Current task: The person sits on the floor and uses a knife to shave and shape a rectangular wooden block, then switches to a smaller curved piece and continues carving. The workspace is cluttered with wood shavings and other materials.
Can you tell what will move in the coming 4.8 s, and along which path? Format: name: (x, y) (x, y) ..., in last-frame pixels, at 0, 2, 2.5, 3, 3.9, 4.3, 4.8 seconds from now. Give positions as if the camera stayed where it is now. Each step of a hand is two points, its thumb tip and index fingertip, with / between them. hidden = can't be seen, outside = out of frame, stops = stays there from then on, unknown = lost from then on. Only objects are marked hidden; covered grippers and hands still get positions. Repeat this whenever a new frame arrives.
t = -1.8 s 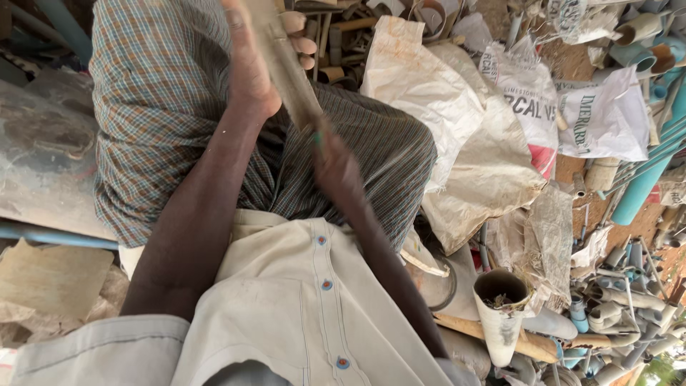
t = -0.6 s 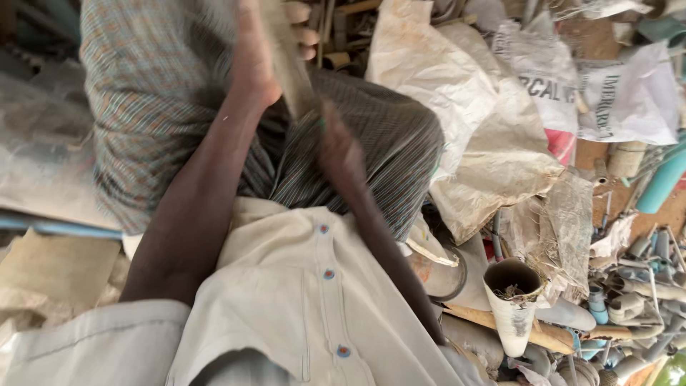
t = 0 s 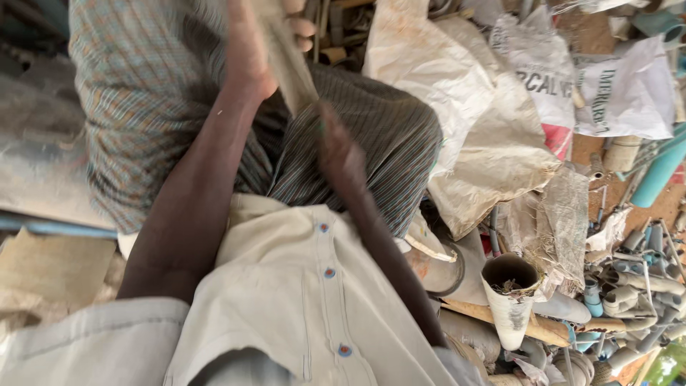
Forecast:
flat grey-beige strip: (278, 38) hidden (252, 31) (260, 31) (270, 39) stops
knife with green handle: (302, 86) (314, 104) (303, 126) (285, 86) (281, 70) (279, 84) (299, 95)
right hand: (320, 138)/(323, 113) (325, 157)/(327, 126) (317, 158)/(320, 128) (317, 126)/(305, 106) (310, 121)/(307, 91) (300, 124)/(307, 89) (310, 145)/(318, 111)

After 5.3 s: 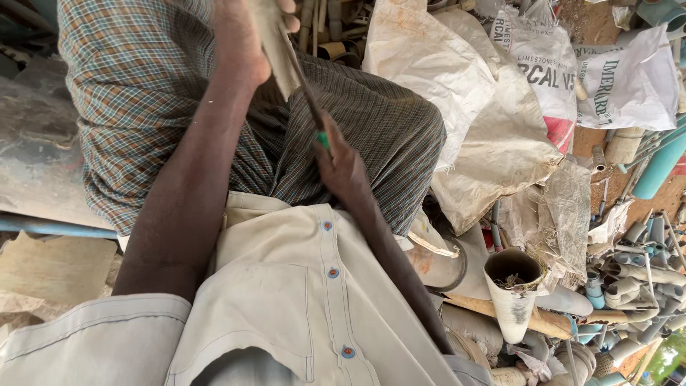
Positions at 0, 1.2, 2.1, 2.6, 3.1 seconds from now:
flat grey-beige strip: (272, 38) hidden (285, 45) (279, 46) (286, 46)
right hand: (316, 149)/(323, 120) (315, 153)/(326, 124) (314, 138)/(325, 108) (309, 139)/(321, 110) (308, 129)/(316, 100)

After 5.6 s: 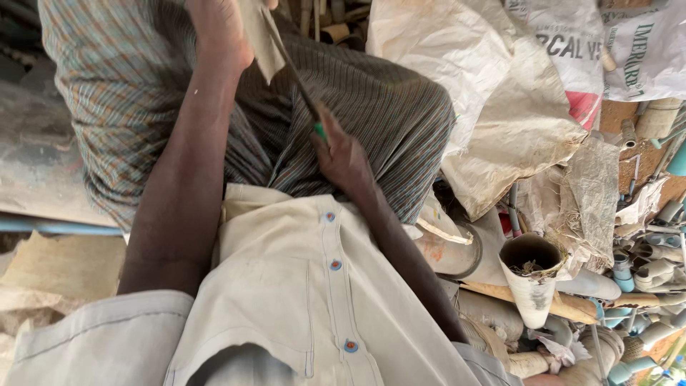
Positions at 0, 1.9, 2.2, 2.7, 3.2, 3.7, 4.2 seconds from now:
flat grey-beige strip: (257, 34) hidden (240, 15) outside (217, 15) (178, 39) (288, 21)
knife with green handle: (300, 88) (307, 106) (306, 107) (306, 132) (294, 112) (318, 88) (314, 92)
right hand: (310, 136)/(319, 107) (320, 152)/(327, 117) (317, 155)/(317, 125) (318, 169)/(324, 137) (320, 157)/(324, 125) (322, 141)/(328, 110) (323, 150)/(327, 115)

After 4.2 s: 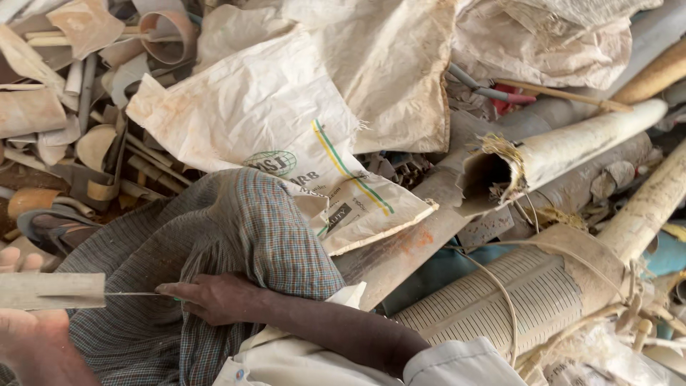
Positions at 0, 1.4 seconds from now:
flat grey-beige strip: (43, 291) outside
knife with green handle: (129, 294) (142, 274)
left hand: outside/(2, 268) outside
right hand: (188, 313)/(163, 289) (195, 291)/(174, 273)

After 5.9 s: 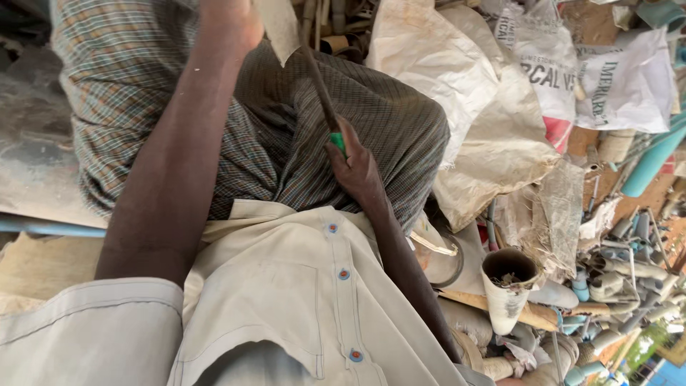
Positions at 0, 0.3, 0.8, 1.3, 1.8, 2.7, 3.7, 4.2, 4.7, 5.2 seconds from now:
flat grey-beige strip: hidden (279, 26) (303, 26) (300, 26) (300, 21) (301, 23) (312, 24) (303, 29) (241, 69) (256, 68)
knife with green handle: (323, 96) (317, 92) (334, 76) (325, 72) (309, 70) (307, 62) (321, 57) (325, 64) (264, 72) (265, 85)
right hand: (328, 149)/(336, 118) (324, 147)/(331, 116) (343, 121)/(351, 92) (333, 116)/(339, 110) (328, 107)/(332, 114) (330, 100)/(339, 90) (334, 109)/(337, 94) (331, 107)/(335, 101) (282, 122)/(290, 111) (293, 123)/(300, 110)

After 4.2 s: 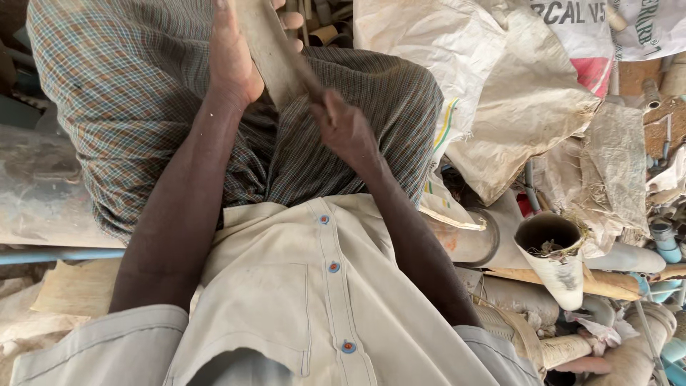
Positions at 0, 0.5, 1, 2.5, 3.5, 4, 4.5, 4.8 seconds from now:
flat grey-beige strip: (266, 45) (220, 96) (235, 91) (243, 26) (244, 31) (267, 42) (260, 37) (258, 40)
knife with green handle: (302, 71) (245, 92) (248, 105) (278, 74) (273, 70) (294, 61) (280, 78) (276, 89)
left hand: (215, 2)/outside (220, 15)/(263, 8) (188, 30)/(234, 26) (209, 7)/outside (212, 2)/outside (225, 6)/(268, 2) outside (217, 0)/outside
right hand: (317, 113)/(320, 105) (273, 137)/(279, 124) (284, 136)/(288, 122) (305, 116)/(318, 109) (304, 111)/(314, 105) (306, 111)/(312, 106) (305, 112)/(312, 109) (308, 123)/(311, 118)

